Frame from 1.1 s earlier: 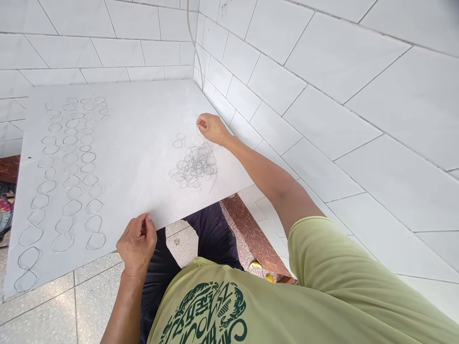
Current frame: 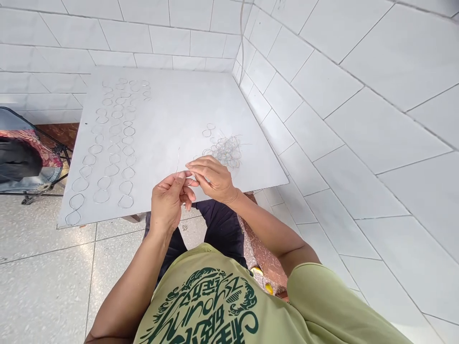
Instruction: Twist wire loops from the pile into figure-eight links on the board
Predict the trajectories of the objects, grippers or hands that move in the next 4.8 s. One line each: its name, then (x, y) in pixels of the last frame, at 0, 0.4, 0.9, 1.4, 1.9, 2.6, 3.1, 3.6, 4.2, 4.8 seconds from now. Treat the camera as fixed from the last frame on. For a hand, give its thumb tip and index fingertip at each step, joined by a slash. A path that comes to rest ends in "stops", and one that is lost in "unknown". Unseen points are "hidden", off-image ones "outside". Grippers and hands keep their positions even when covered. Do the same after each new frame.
thin figure-eight wire link: (186, 170) (182, 184) (186, 185) (186, 192) (186, 198) (187, 212) (181, 225) stops
left hand: (187, 170)/(192, 175) (181, 178)/(186, 181) (184, 188)/(185, 184) (187, 192)/(186, 193) (187, 195)/(185, 200) (189, 215)/(183, 220) (182, 228)/(173, 233) (180, 229)/(171, 234) (182, 227)/(175, 232) (183, 229)/(175, 232)
right hand: (195, 172)/(184, 173) (195, 189)/(186, 184) (194, 187)/(186, 185) (192, 192)/(186, 193) (189, 198)/(186, 201) (198, 200)/(194, 210) (194, 211)/(192, 218) (191, 214)/(190, 222) (188, 207)/(187, 213) (192, 196)/(189, 212)

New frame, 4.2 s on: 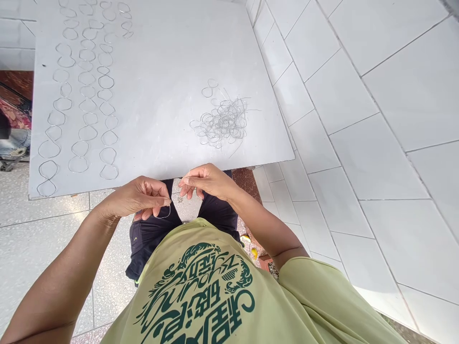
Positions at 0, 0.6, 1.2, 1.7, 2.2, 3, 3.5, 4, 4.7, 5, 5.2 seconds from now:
thin figure-eight wire link: (172, 201) (171, 204) (172, 181) (171, 186) (175, 192) (175, 192) (176, 178) (170, 182) (171, 183) (171, 180) (175, 179)
left hand: (173, 203)/(166, 207) (174, 205)/(165, 208) (171, 179)/(167, 185) (171, 183)/(171, 186) (173, 191)/(173, 194) (177, 196)/(173, 198) (173, 182)/(174, 174) (165, 177)/(167, 180) (172, 183)/(172, 183) (175, 184)/(174, 180) (177, 186)/(175, 180)
right hand: (180, 181)/(180, 188) (185, 169)/(182, 187) (188, 172)/(186, 178) (187, 174)/(181, 180) (190, 171)/(190, 187) (183, 179)/(179, 186) (187, 166)/(184, 174) (191, 171)/(182, 185) (187, 177)/(182, 191) (185, 179)/(179, 184) (184, 178)/(180, 178)

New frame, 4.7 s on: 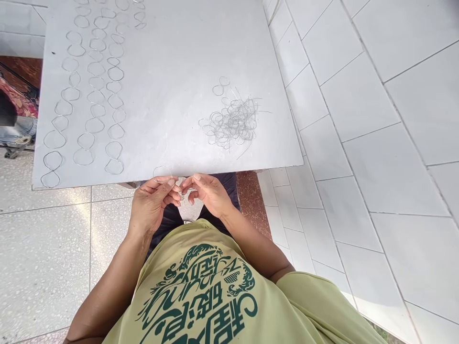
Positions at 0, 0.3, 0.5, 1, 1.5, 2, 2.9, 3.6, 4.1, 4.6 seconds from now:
left hand: (178, 182)/(177, 181) (181, 182)/(179, 179) (183, 185)/(181, 179) (185, 183)/(186, 185) (186, 184)/(185, 187) (189, 191)/(185, 196) (185, 185)/(183, 188) (180, 184)/(180, 189) (176, 185)/(177, 188) (174, 186)/(176, 189)
right hand: (194, 176)/(187, 189) (191, 178)/(184, 183) (191, 177)/(185, 177) (191, 179)/(181, 177) (194, 188)/(179, 180) (194, 192)/(180, 193) (193, 190)/(179, 188) (187, 189)/(178, 182) (186, 187)/(178, 182) (177, 198)/(175, 188)

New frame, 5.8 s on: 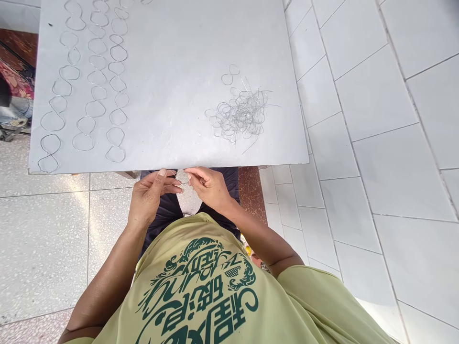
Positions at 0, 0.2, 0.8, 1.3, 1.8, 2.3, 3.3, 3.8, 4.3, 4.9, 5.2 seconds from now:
thin figure-eight wire link: (181, 176) (177, 175) (176, 180) (176, 170) (172, 164) (153, 70) (136, 24) (136, 16) stops
thin figure-eight wire link: (230, 75) (230, 75) (230, 75) (230, 75) (230, 75) (230, 75) (230, 75) (230, 75) (230, 75) (227, 49) (210, 91)
left hand: (167, 171)/(175, 175) (166, 173)/(172, 172) (167, 170)/(176, 179) (172, 175)/(180, 180) (170, 173)/(172, 178) (169, 187)/(169, 190) (155, 191)/(157, 190) (156, 187)/(158, 186) (156, 187)/(158, 186) (158, 189)/(160, 188) (173, 182)/(171, 179)
right hand: (188, 177)/(182, 175) (188, 176)/(181, 172) (188, 184)/(179, 186) (189, 174)/(185, 173) (180, 174)/(183, 181) (164, 90)/(165, 95) (143, 37)/(144, 37) (237, 39)/(240, 44) (227, 71)/(225, 70) (239, 53)/(234, 59) (214, 102)/(220, 108)

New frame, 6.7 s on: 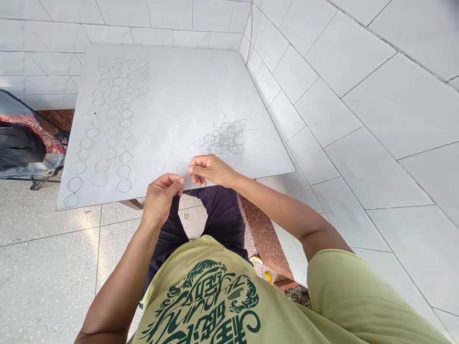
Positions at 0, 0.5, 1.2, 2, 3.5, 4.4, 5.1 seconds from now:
thin figure-eight wire link: (184, 174) (182, 160) (147, 115) (142, 106) stops
tangled pile of wire loops: (224, 139) (224, 139) (224, 139) (224, 139) (224, 139) (226, 137) (240, 137)
left hand: (187, 180)/(183, 183) (174, 172)/(176, 175) (177, 187)/(180, 182) (178, 189)/(181, 183) (177, 186)/(177, 179) stops
right hand: (186, 170)/(190, 176) (187, 156)/(190, 162) (151, 112)/(154, 110) (160, 107)/(163, 108) (239, 139)/(245, 136) (243, 133)/(247, 132) (257, 128)/(260, 127)

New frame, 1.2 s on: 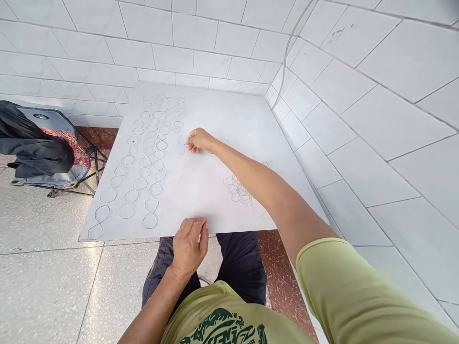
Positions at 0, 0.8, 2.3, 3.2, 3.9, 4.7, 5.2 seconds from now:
tangled pile of wire loops: (245, 186) (245, 186) (245, 186) (263, 180) (281, 184) (290, 193) (290, 193)
right hand: (186, 142)/(189, 142) (195, 140)/(199, 142) (270, 179)/(278, 178) (276, 175)/(281, 175) (291, 172)/(296, 172) (254, 184)/(246, 181) (259, 171)/(257, 173)

